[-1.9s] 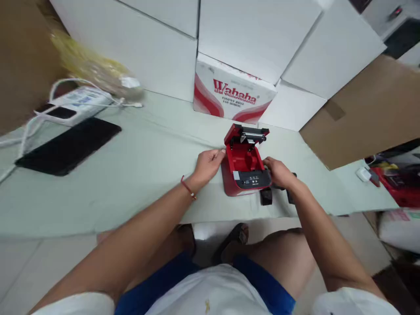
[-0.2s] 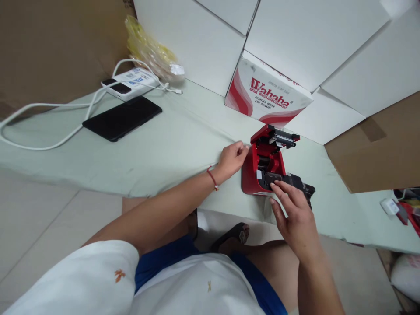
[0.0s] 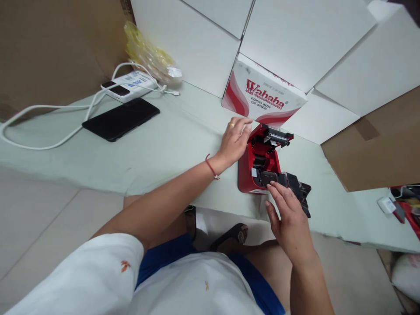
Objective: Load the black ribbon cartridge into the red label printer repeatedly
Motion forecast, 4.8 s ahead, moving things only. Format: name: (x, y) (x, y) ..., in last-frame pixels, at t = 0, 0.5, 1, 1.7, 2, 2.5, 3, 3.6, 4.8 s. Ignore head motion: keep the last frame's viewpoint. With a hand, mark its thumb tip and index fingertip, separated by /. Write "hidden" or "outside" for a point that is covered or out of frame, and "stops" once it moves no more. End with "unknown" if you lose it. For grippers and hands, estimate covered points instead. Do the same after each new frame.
black ribbon roll: (259, 161) hidden hidden (260, 158) (260, 156) (323, 181) (305, 190) (312, 206) (259, 162)
left hand: (251, 124)/(254, 127) (264, 162)/(264, 170) (258, 170)/(266, 155) (248, 163)/(251, 139) (232, 162)/(234, 164) (232, 162)/(232, 163) (241, 144)/(235, 156) (245, 149)/(234, 159) (244, 150)/(236, 161)
right hand: (269, 203)/(265, 184) (269, 206)/(267, 185) (269, 206)/(267, 184) (278, 171)/(272, 167) (261, 161)/(257, 156) (322, 188)/(316, 179) (308, 178)/(303, 175) (316, 201)/(311, 194) (271, 189)/(264, 178)

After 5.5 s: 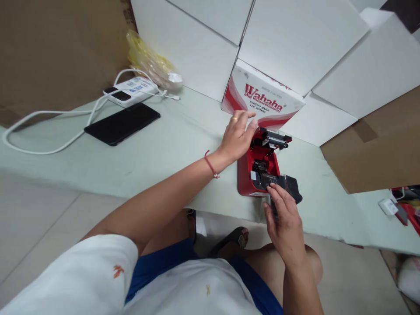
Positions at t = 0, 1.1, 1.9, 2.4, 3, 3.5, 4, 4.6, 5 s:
black ribbon roll: (261, 165) hidden (260, 163) (302, 188) (295, 187) (261, 159) (259, 157) stops
left hand: (255, 122)/(257, 124) (253, 178)/(251, 138) (231, 165)/(231, 165) (232, 165)/(232, 166) (233, 166)/(234, 166) (234, 165)/(235, 166) stops
right hand: (268, 205)/(266, 186) (269, 208)/(266, 189) (269, 169)/(262, 159) (307, 188)/(303, 184) (297, 187)/(292, 180) (264, 164)/(259, 154) (261, 163)/(258, 155) (258, 161)/(256, 152) (262, 163)/(256, 155)

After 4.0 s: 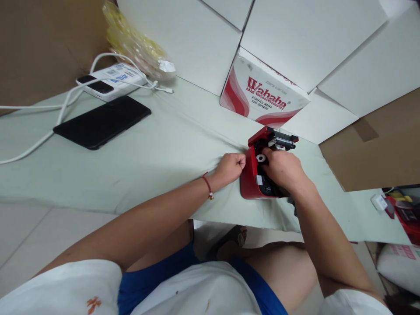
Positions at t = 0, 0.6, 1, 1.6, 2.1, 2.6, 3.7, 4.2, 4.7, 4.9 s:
black ribbon roll: (264, 159) (262, 158) (262, 159) (262, 165) (266, 167) (267, 167) hidden (270, 171) (273, 171) (275, 173)
left hand: (236, 168)/(239, 170) (236, 169)/(240, 171) (238, 168)/(241, 171) (238, 169)/(242, 171) (237, 170)/(240, 172) (255, 131)/(260, 127) (265, 182)/(270, 149) (263, 181)/(263, 140) (256, 156)/(255, 133) (256, 154)/(255, 136)
right hand: (267, 166)/(262, 157) (263, 164)/(260, 154) (267, 166)/(260, 157) (282, 177)/(276, 169) (272, 206)/(268, 189) (271, 210)/(272, 192) (267, 206)/(272, 194) (268, 206)/(273, 193) (270, 206)/(269, 190) (272, 209)/(268, 192)

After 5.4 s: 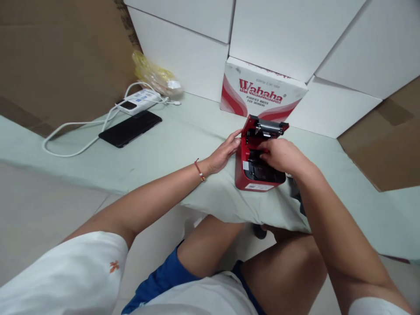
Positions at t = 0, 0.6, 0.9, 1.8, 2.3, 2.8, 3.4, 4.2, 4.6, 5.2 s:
black ribbon roll: (257, 155) (297, 153) (294, 173) (260, 156) (256, 153) stops
left hand: (241, 141)/(244, 129) (248, 136)/(251, 126) (248, 138)/(249, 126) (245, 135)/(249, 129) (245, 135)/(249, 129) (247, 137)/(249, 130) (248, 136)/(249, 130) (247, 136)/(249, 130) (247, 137)/(249, 130) (241, 95)/(253, 100)
right hand: (264, 155)/(258, 150) (296, 157)/(293, 153) (299, 155)/(297, 153) (266, 160)/(260, 154) (258, 155)/(252, 152) (267, 187)/(259, 165) (262, 185)/(258, 173) stops

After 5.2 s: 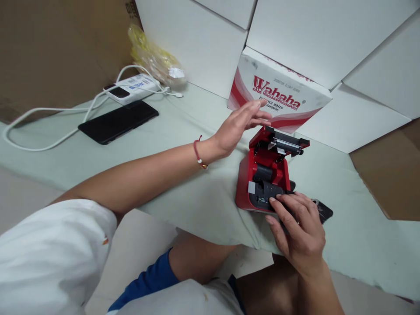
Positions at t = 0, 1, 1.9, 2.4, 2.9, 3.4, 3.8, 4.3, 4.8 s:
black ribbon roll: (264, 173) hidden (263, 175) (264, 172) (336, 192) (322, 211) (331, 219) (276, 176) (263, 166)
left hand: (259, 102)/(271, 108) (251, 196)/(268, 187) (240, 191)/(255, 196) (234, 173)/(245, 178) (227, 176)/(228, 180) (242, 159)/(236, 168) (242, 161)/(231, 167) (238, 155)/(228, 164) (229, 175)/(229, 177)
right hand: (270, 215)/(271, 202) (275, 215)/(271, 202) (274, 216)/(270, 202) (268, 174)/(264, 170) (337, 201)/(329, 188) (332, 205)/(330, 201) (334, 220)/(331, 212) (280, 181)/(274, 168) (265, 172)/(260, 160)

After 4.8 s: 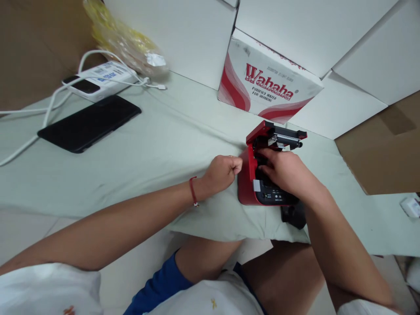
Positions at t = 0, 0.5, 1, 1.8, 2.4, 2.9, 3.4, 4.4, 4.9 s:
black ribbon roll: (263, 161) (266, 168) (269, 170) (268, 171) (268, 172) (265, 167) (332, 205) (323, 191) (262, 160)
left hand: (230, 173)/(231, 175) (228, 170)/(231, 173) (279, 121)/(282, 119) (251, 195)/(260, 198) (241, 187)/(261, 191) (239, 168)/(238, 174) (241, 156)/(225, 169) (226, 172)/(228, 175) (227, 173)/(229, 176)
right hand: (266, 167)/(259, 155) (283, 219)/(278, 199) (280, 221)/(279, 200) (279, 220)/(278, 200) (290, 210)/(282, 198) (270, 173)/(264, 165) (334, 207)/(328, 204) (320, 189)/(306, 175) (271, 165)/(262, 160)

